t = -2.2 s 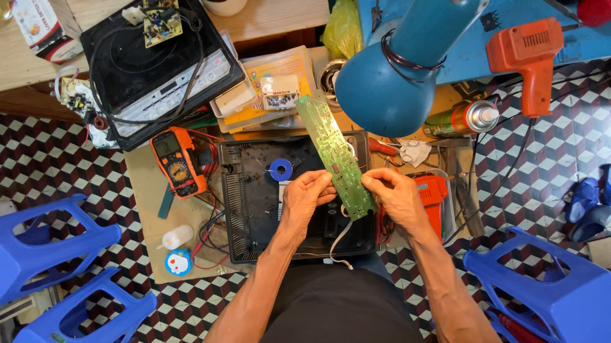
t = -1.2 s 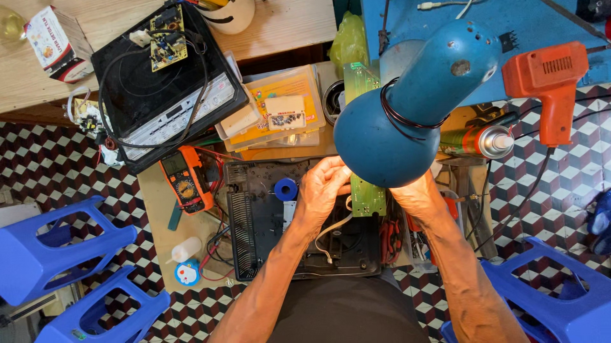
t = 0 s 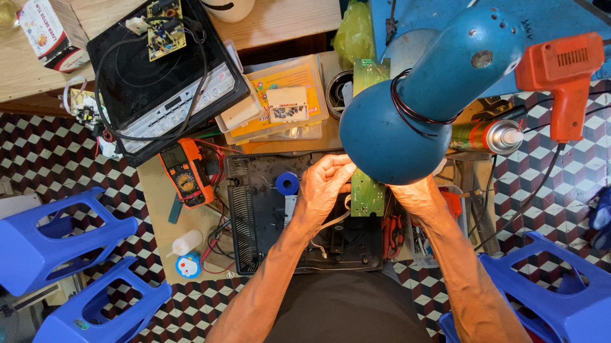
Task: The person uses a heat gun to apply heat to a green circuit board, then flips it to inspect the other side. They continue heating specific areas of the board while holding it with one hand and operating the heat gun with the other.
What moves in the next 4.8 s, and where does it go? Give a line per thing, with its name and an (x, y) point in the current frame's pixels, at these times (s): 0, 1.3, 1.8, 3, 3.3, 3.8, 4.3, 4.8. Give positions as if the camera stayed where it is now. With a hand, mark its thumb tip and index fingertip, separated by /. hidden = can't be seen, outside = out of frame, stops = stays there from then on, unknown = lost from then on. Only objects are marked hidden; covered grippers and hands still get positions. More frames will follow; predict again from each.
right hand: (377, 162)/(379, 151) (371, 170)/(373, 161) (369, 170)/(372, 160) (367, 171)/(369, 159) (366, 170)/(372, 149) (366, 172)/(368, 156) stops

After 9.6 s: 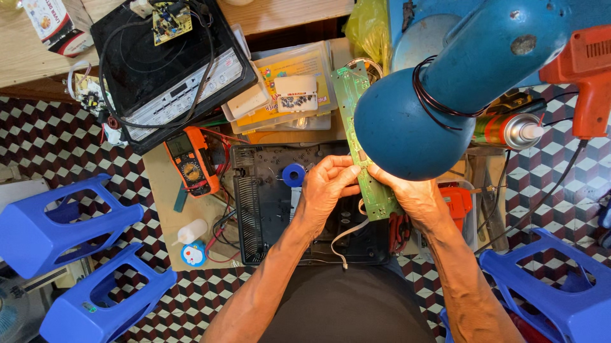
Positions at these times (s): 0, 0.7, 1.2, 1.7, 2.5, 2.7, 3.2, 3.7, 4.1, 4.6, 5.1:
long green circuit board: (367, 141) (367, 139) (373, 136) (372, 141) (368, 189) (392, 239) (441, 341) (337, 292) (226, 237) (247, 224) (304, 201)
left hand: (355, 168)/(358, 162) (354, 168)/(358, 163) (355, 168)/(359, 162) (357, 171)/(360, 164) (343, 252)/(352, 228) (356, 307)/(369, 277) outside (341, 339)/(354, 273) (237, 271)/(256, 242) (251, 268)/(264, 230) (319, 242)/(293, 209)
right hand: (373, 167)/(373, 159) (374, 164)/(377, 157) (374, 169)/(377, 157) (379, 169)/(371, 161) (398, 265)/(396, 241) (416, 308)/(417, 282) outside outside/(351, 315) (346, 213)/(347, 199) (334, 163)/(332, 154) (369, 175)/(364, 168)

